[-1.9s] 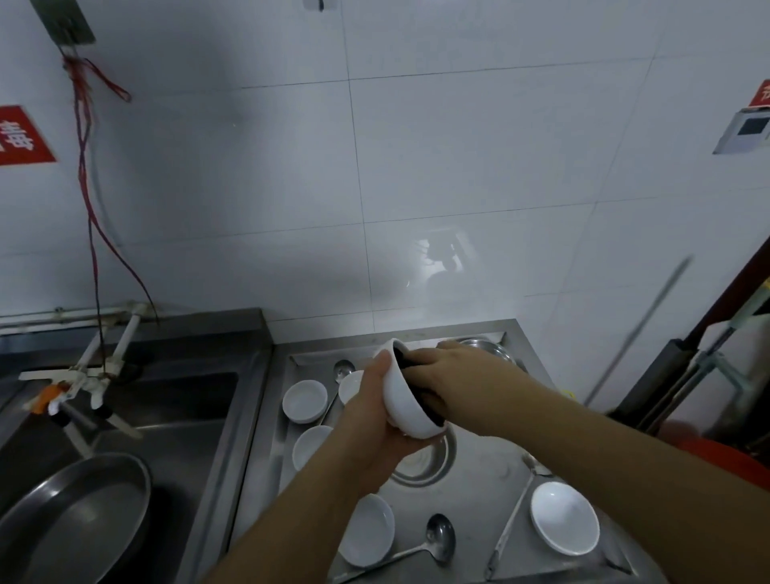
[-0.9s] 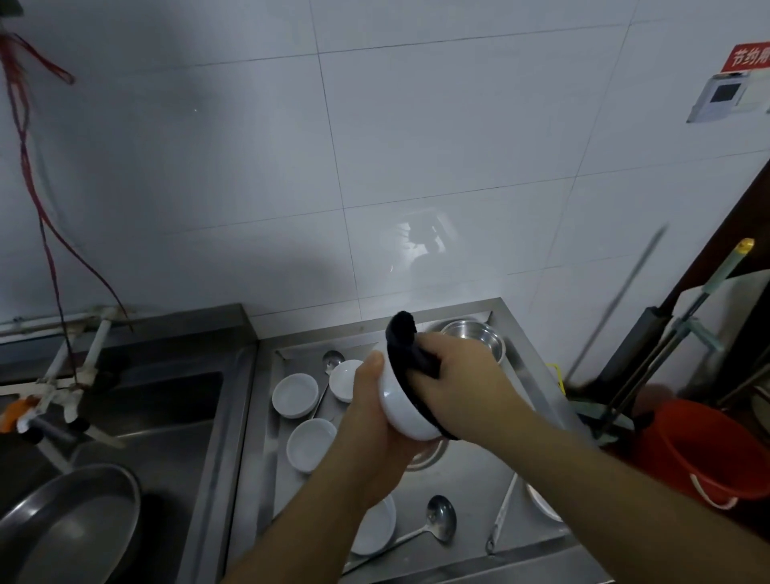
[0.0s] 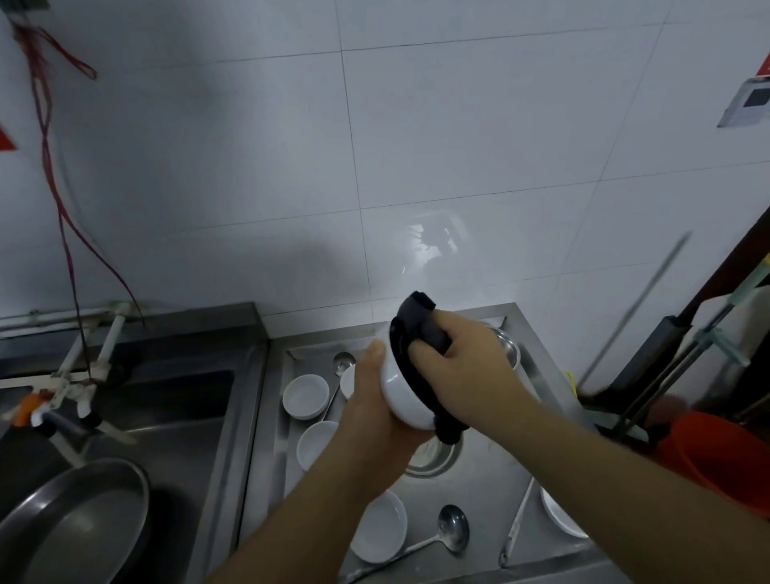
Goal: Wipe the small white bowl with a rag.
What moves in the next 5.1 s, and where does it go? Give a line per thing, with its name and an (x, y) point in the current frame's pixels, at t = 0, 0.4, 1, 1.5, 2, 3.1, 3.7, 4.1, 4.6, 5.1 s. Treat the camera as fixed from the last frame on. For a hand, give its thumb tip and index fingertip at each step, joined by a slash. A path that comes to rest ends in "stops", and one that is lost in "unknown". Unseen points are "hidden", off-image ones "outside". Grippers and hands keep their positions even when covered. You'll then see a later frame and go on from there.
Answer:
small white bowl: (405, 383) (402, 374) (407, 368) (407, 345) (397, 376) (431, 360) (438, 355) (440, 348) (434, 349) (442, 354)
dark rag: (421, 355) (454, 416) (449, 398) (463, 391) (445, 319) (471, 337) (473, 363) (473, 371) (467, 366) (472, 317)
left hand: (383, 343)/(430, 345) (397, 345)/(400, 332) (416, 359)/(389, 307) (362, 359)/(389, 350) (390, 362)/(399, 354) (411, 353)/(429, 328) (418, 349)/(430, 332) (438, 376)/(443, 360) (428, 362)/(436, 346) (440, 374)/(449, 354)
right hand: (411, 344)/(422, 354) (410, 360)/(397, 372) (418, 333)/(402, 345) (450, 326)/(426, 326) (431, 306)/(429, 303) (460, 299)/(436, 311) (470, 311)/(444, 321) (468, 322)/(443, 331) (472, 323)/(459, 327) (462, 314)/(456, 316)

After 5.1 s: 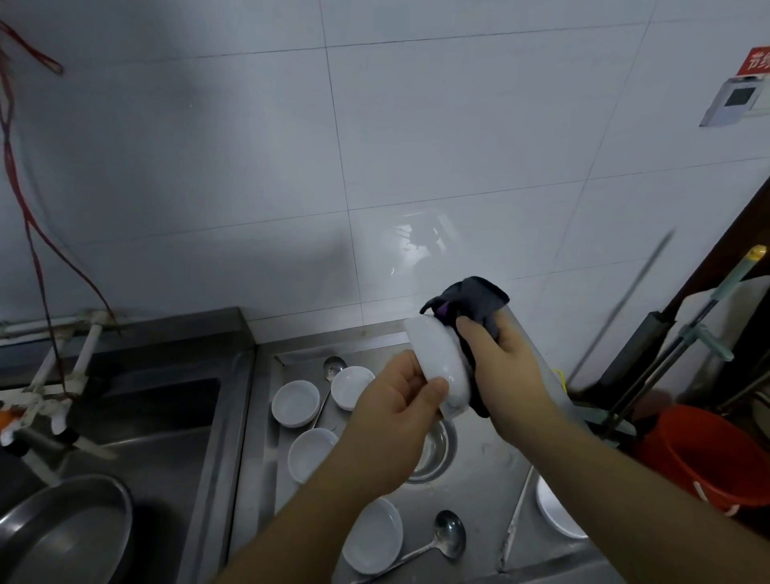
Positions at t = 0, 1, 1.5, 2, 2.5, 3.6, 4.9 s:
small white bowl: (438, 364) (450, 372) (483, 400) (503, 395) (500, 408) stops
small white bowl: (559, 509) (559, 509) (559, 509) (559, 509) (559, 509) (565, 513) (382, 389)
dark rag: (468, 323) (498, 402) (532, 420) (541, 385) (517, 381) (578, 415) (401, 376)
left hand: (436, 383)/(445, 362) (468, 394)/(472, 383) (445, 399)/(454, 402) (477, 404)/(480, 402) (478, 419)/(480, 419) (546, 498)/(535, 492) (381, 362)/(396, 369)
right hand: (458, 320)/(452, 323) (479, 361)/(477, 363) (514, 392)/(516, 393) (525, 388)/(530, 381) (522, 396)/(525, 388) (579, 428)/(587, 424) (399, 350)/(391, 343)

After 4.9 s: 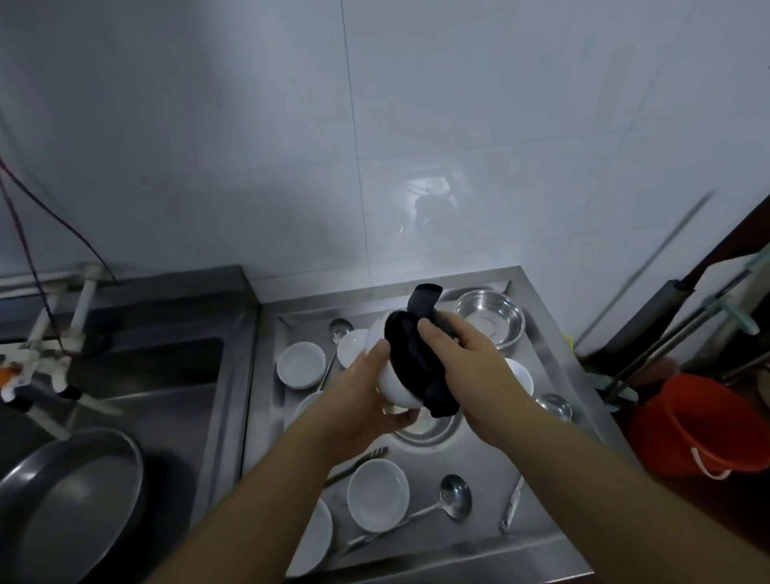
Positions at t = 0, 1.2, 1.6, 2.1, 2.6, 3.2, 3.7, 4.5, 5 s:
small white bowl: (397, 361) (375, 361) (355, 371) (371, 382) (365, 389) (371, 381) (382, 366) (358, 339) (386, 397)
dark rag: (421, 352) (427, 402) (380, 394) (384, 396) (380, 375) (405, 400) (408, 410) (433, 384) (368, 341)
left hand: (400, 336)/(412, 340) (349, 321)/(392, 322) (336, 334)/(388, 342) (350, 351)/(383, 349) (340, 345)/(389, 350) (355, 354)/(379, 342) (377, 350)/(362, 312) (326, 332)/(347, 318) (380, 389)/(396, 362)
right hand: (421, 323)/(411, 314) (390, 363)/(406, 385) (364, 347)/(347, 359) (381, 389)/(389, 393) (367, 369)/(366, 374) (380, 356)/(369, 370) (391, 325)/(375, 339) (446, 319)/(435, 330) (363, 363)/(354, 338)

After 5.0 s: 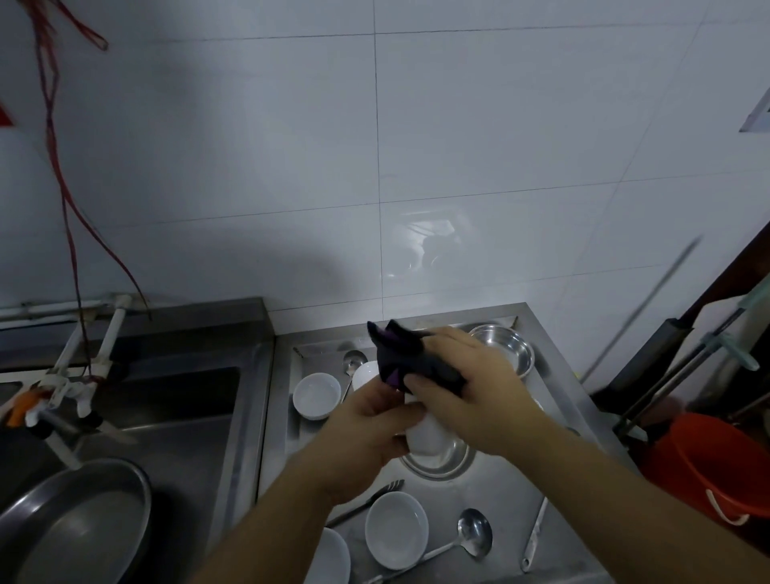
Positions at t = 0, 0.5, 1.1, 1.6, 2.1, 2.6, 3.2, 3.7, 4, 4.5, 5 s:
small white bowl: (421, 415) (426, 369) (425, 356) (436, 366) (440, 371) (431, 379) (431, 376) (470, 398) (496, 398) (545, 417) (549, 401)
dark rag: (413, 358) (468, 365) (462, 376) (475, 364) (476, 375) (469, 351) (476, 392) (504, 430) (536, 437) (595, 424) (590, 394)
left hand: (420, 405)/(432, 381) (415, 384)/(425, 356) (413, 365)/(425, 331) (415, 369)/(427, 350) (428, 373)/(441, 345) (438, 389)/(452, 361) (448, 414)/(456, 417) (464, 406)/(469, 379) (459, 402)/(467, 400) (517, 414)/(518, 410) (528, 403)/(532, 397)
right hand: (409, 377)/(400, 356) (472, 325)/(435, 331) (460, 327)/(432, 335) (473, 325)/(454, 331) (479, 331)/(462, 338) (456, 339)/(468, 372) (443, 364)/(462, 357) (493, 381)/(493, 383) (530, 383)/(526, 383) (572, 412)/(588, 404) (581, 398)/(594, 398)

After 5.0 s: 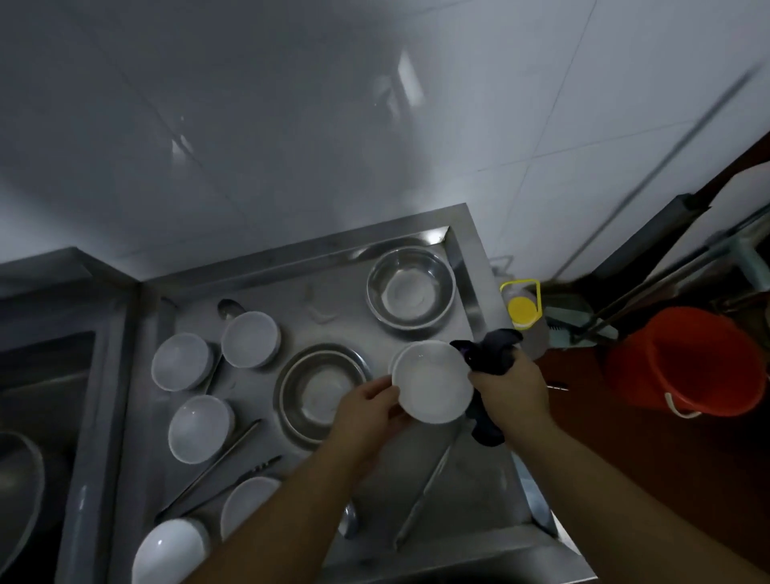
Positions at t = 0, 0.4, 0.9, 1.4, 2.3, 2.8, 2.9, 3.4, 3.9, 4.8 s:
small white bowl: (433, 382) (425, 365) (420, 370) (419, 371) (386, 402) stops
small white bowl: (247, 506) (247, 506) (247, 506) (247, 506) (257, 517) (274, 508) (275, 508) (249, 492) (61, 481) outside
dark rag: (490, 373) (466, 345) (452, 341) (453, 333) (285, 497) (284, 538) (289, 542) (229, 554) outside outside
left hand: (401, 390)/(408, 380) (397, 380)/(395, 372) (389, 385)/(390, 376) (390, 388)/(383, 376) (206, 539)/(216, 511) (229, 524)/(229, 502) (229, 524)/(227, 503) (205, 518)/(210, 514) outside/(38, 491) outside
right hand: (476, 379)/(492, 380) (464, 362)/(464, 349) (455, 362)/(458, 351) (458, 354)/(461, 345) (274, 512)/(289, 506) (273, 521)/(285, 520) (279, 522)/(291, 519) (223, 530)/(226, 509) outside outside

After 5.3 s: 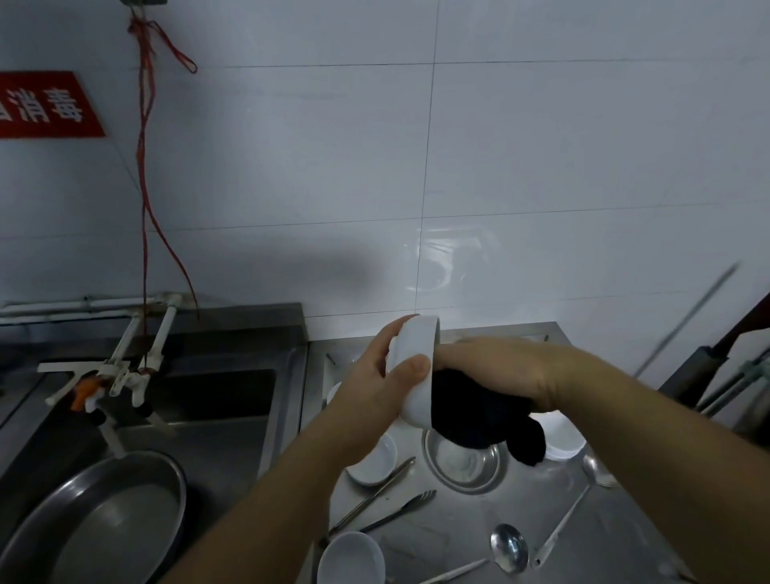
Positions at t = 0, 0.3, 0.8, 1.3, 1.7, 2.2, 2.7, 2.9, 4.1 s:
small white bowl: (416, 371) (414, 373) (410, 391) (404, 394) (424, 388) (441, 400) (440, 362) (421, 360) (446, 390)
dark rag: (484, 415) (472, 408) (428, 375) (445, 423) (487, 442) (492, 441) (471, 429) (466, 450) (456, 328)
left hand: (436, 354)/(423, 317) (430, 354)/(431, 347) (408, 367)/(415, 352) (412, 368)/(430, 366) (438, 374)/(421, 340) (468, 422)/(440, 339) (405, 377)/(428, 380) (379, 358)/(403, 353) (425, 393)/(445, 376)
right hand: (415, 355)/(417, 387) (447, 355)/(430, 381) (418, 382)/(411, 361) (415, 380)/(400, 368) (428, 370)/(421, 387) (444, 354)/(426, 378) (484, 343)/(437, 357) (476, 360)/(427, 391) (473, 316)/(454, 317)

